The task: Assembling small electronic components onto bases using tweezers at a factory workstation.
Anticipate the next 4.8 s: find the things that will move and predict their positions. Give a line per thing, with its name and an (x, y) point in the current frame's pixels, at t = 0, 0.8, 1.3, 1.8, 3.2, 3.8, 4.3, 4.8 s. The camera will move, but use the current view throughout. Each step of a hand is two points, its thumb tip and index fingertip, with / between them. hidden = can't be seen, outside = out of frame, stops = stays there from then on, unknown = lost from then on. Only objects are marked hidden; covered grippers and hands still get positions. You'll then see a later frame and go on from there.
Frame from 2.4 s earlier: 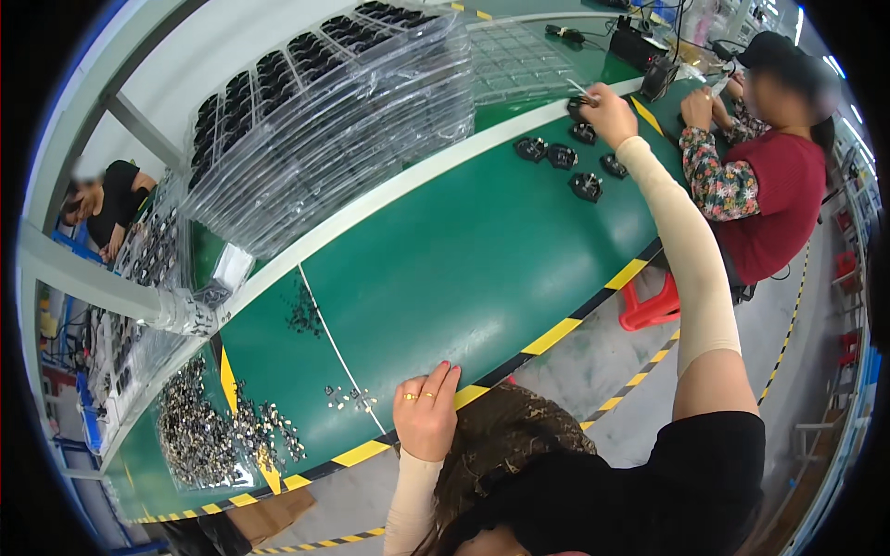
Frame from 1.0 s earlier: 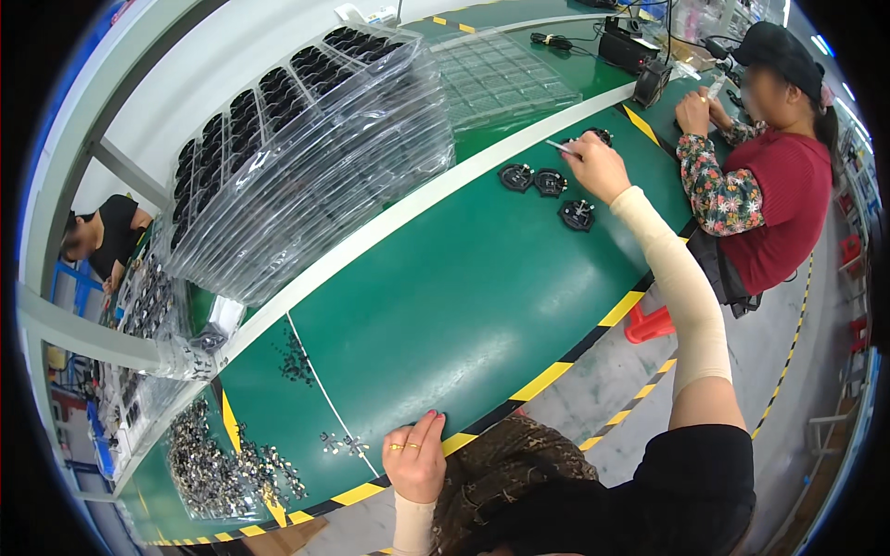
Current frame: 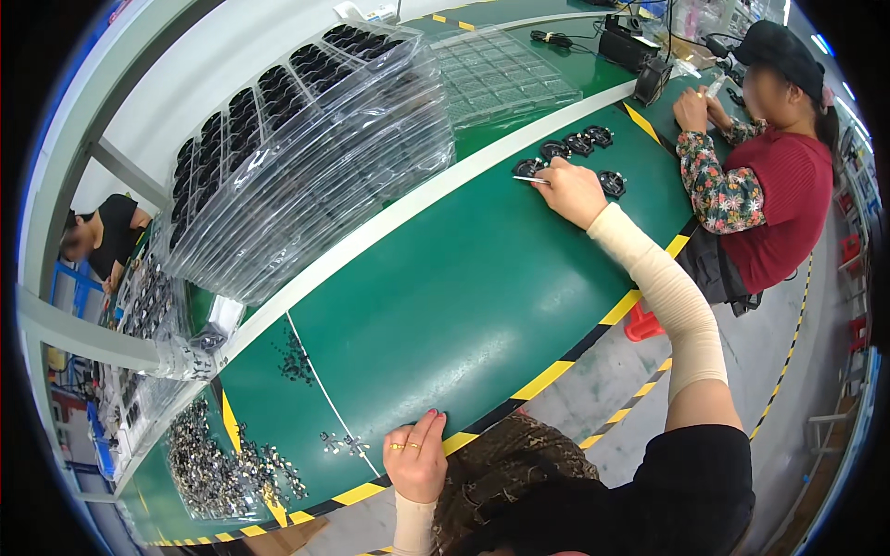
black tweezers: (530, 179) (598, 179) (583, 163) hidden (326, 59) (355, 40) (379, 26) (363, 33)
black watch case with fitted component: (576, 212) (576, 212) (594, 171) hidden hidden (594, 169) stops
black watch case: hidden hidden hidden hidden (343, 77) (368, 58) (389, 44) (370, 52)
bunch of black watch cases: hidden hidden hidden hidden (221, 171) (240, 153) (261, 135) (256, 137)
right hand: (535, 187)/(542, 186) (604, 185)/(605, 180) (584, 166)/(589, 161) (384, 36)/(395, 35) (331, 85)/(344, 62) (366, 37)/(393, 28) (368, 38)/(399, 27) (348, 56)/(391, 39)

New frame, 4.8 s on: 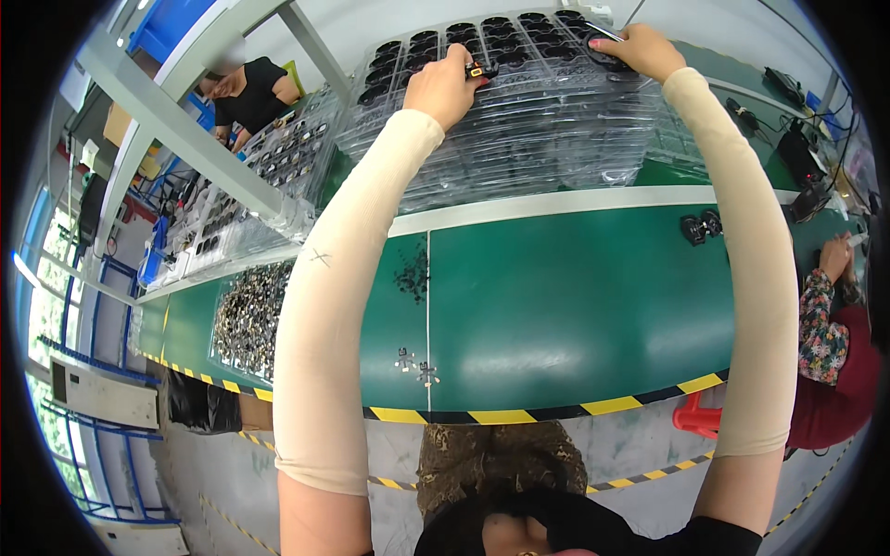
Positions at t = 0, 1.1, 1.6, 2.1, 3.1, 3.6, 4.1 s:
black tweezers: (602, 31) (560, 183) (551, 190) stops
black watch case: (606, 51) (554, 203) stops
bunch of black watch cases: (480, 69) (455, 55) (465, 216) (488, 225) stops
stack of black watch cases: hidden hidden hidden hidden (417, 54) (467, 52) (480, 44)
left hand: (482, 78)/(462, 64) (463, 68)/(461, 40) (477, 211)/(464, 196) (372, 84)/(368, 84) (421, 54)/(403, 41) (479, 55)/(451, 43) (489, 41)/(462, 31)
right hand: (585, 45)/(623, 48) (546, 194)/(562, 200) (549, 192)/(556, 188) (547, 193)/(551, 190) stops

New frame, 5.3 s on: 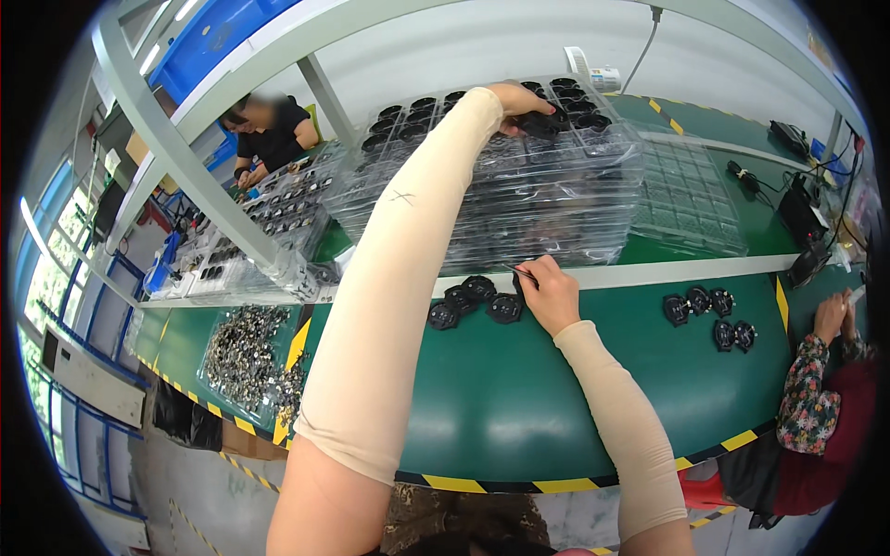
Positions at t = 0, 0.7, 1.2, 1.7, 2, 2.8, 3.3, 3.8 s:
black tweezers: (527, 277) (547, 267) (545, 264) (544, 264) (544, 267) (531, 268) (537, 269) (538, 273)
stack of black watch cases: (540, 121) (525, 115) (424, 276) (429, 285) (428, 294) stops
left hand: (558, 111)/(541, 122) (532, 120)/(524, 102) (433, 264)/(426, 259) (430, 281)/(417, 267) (341, 210)/(333, 196) (384, 128)/(369, 130) (424, 130)/(404, 124) (377, 103)/(373, 110)
right hand: (523, 274)/(525, 269) (536, 261)/(538, 261) (540, 259)/(542, 257) (537, 259)/(541, 257) (538, 261)/(540, 259) (532, 264)/(535, 261) (531, 267)/(533, 263) (528, 268)/(528, 265)

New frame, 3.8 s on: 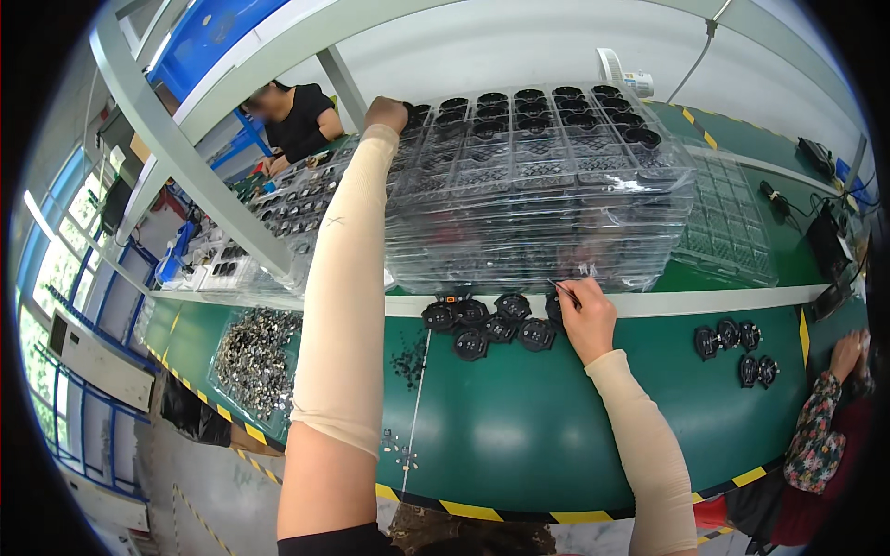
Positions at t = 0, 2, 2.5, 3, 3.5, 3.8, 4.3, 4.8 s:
stack of black watch cases: hidden (420, 105) (447, 104) (445, 104) (453, 101) (442, 101) (440, 112) (412, 97)
left hand: (398, 99)/(393, 106) (413, 93)/(401, 96) (445, 107)/(425, 107) (419, 86)/(416, 92) (462, 100)/(454, 93) (454, 99)/(442, 94) (459, 106)/(440, 111) (427, 91)/(422, 93)

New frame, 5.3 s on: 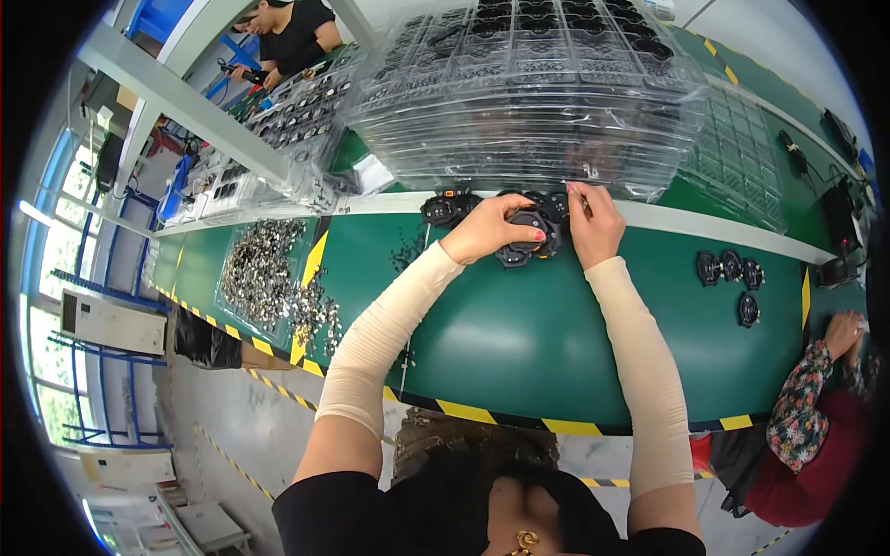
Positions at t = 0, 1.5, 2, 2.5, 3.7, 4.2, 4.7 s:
black tweezers: (581, 200) (475, 365) (527, 258) (572, 290) (505, 341) (511, 343) (500, 335)
stack of black watch cases: (527, 232) (496, 291) hidden hidden hidden hidden hidden
black watch case: hidden (499, 304) (494, 321) (489, 339) (483, 375) stops
small flex circuit component: hidden (448, 347) (481, 241) (524, 262) (476, 326) stops
left hand: (539, 238)/(540, 211) (447, 377)/(446, 362) (498, 313)/(509, 282) (482, 356)/(491, 338) (484, 361)/(481, 338) (484, 354)/(480, 338) (476, 368)/(470, 350)
right hand: (570, 192)/(573, 188) (498, 383)/(475, 374) (525, 254)/(515, 240) (570, 284)/(562, 269) (519, 362)/(507, 357) stops

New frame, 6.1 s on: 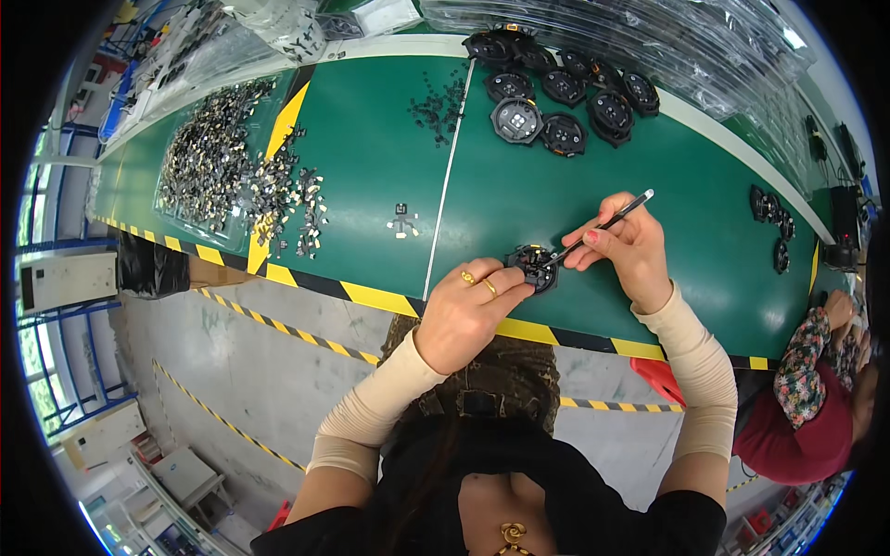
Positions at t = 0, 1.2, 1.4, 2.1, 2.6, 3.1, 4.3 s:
black tweezers: (602, 228) (593, 257) (532, 263) (817, 240) (784, 194) (532, 177) (598, 220)
black watch case: (531, 268) (532, 265) (529, 260) (806, 245) (804, 265) (804, 265) hidden
grey-rimmed watch case: (516, 121) (516, 121) (516, 121) (516, 121) (516, 121) (529, 226) (535, 258)
black watch case: (562, 135) (562, 135) (562, 135) (562, 135) (562, 135) (505, 146) (504, 149)
small flex circuit component: (402, 220) (402, 220) (402, 220) (402, 220) (402, 220) (402, 220) (525, 188)
left hand: (505, 302)/(526, 284) (512, 307)/(525, 288) (502, 308)/(522, 283) (494, 301)/(526, 294) (494, 226)/(516, 191) (517, 284)/(526, 244) (536, 306)/(535, 264)
right hand: (588, 230)/(601, 216) (587, 253)/(576, 223) (541, 271)/(535, 240) (808, 246)/(814, 244) (777, 202)/(784, 197) (537, 168)/(531, 144) (591, 223)/(580, 212)

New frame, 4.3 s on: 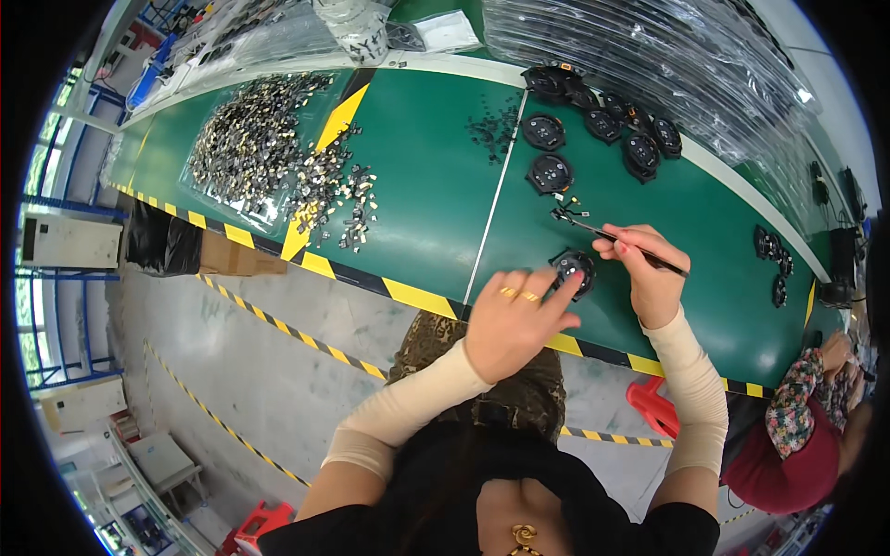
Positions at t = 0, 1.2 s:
black tweezers: (626, 245) (629, 279)
small flex circuit component: (567, 210) (559, 278)
left hand: (564, 319)/(568, 279) (542, 317)/(551, 302)
right hand: (619, 247)/(611, 236) (619, 276)/(635, 269)

